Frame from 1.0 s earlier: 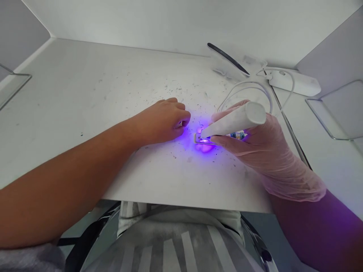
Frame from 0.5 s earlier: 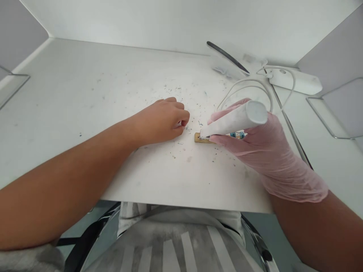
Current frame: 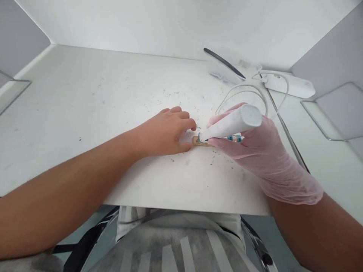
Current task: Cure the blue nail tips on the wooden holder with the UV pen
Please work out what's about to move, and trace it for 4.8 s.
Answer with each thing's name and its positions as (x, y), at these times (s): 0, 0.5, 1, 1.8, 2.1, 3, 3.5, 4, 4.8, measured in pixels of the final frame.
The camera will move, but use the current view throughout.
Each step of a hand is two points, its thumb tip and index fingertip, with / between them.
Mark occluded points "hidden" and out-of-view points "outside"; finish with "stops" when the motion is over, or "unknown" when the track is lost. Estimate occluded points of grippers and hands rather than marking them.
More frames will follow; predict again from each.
left hand: (192, 142)/(192, 135) (190, 143)/(188, 142) (186, 141)/(184, 142) stops

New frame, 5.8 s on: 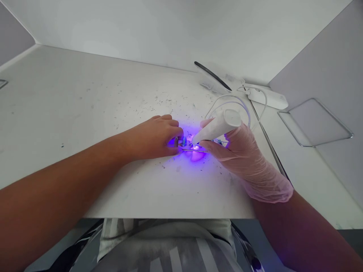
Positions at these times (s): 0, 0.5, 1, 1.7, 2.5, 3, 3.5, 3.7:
white UV pen: (218, 125) (219, 126) (218, 127) (217, 127) (224, 127) (228, 124) stops

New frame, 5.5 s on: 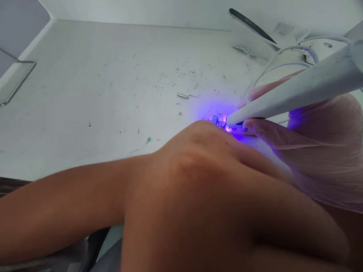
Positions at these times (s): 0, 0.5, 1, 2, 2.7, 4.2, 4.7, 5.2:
white UV pen: (306, 88) (296, 90) (283, 96) (271, 100) (278, 99) (282, 99) (276, 101) (276, 101)
right hand: (238, 116)/(246, 105) (238, 119)/(246, 109) (239, 118)/(242, 115) (239, 119)/(245, 119) (239, 117)/(247, 118) (240, 119)/(245, 116) (242, 118)/(246, 118) (241, 117)/(248, 118)

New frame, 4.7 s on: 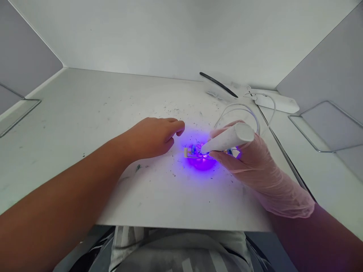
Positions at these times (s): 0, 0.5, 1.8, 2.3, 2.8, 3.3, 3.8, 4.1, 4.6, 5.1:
left hand: (165, 137)/(175, 137) (177, 139)/(172, 144) (182, 149)/(176, 150) (172, 143)/(175, 147) (172, 134)/(178, 130) (168, 124)/(167, 124) (179, 138)/(178, 138) (184, 153)/(185, 149) (182, 156)/(183, 152) (182, 155)/(183, 152)

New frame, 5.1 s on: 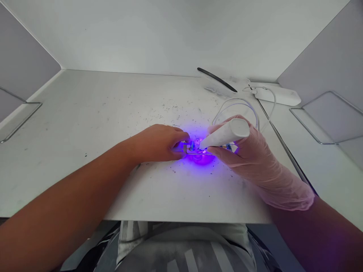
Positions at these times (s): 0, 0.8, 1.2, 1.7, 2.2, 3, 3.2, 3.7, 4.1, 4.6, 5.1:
left hand: (182, 152)/(183, 149) (183, 152)/(181, 150) (184, 149)/(183, 150) (176, 144)/(184, 148) stops

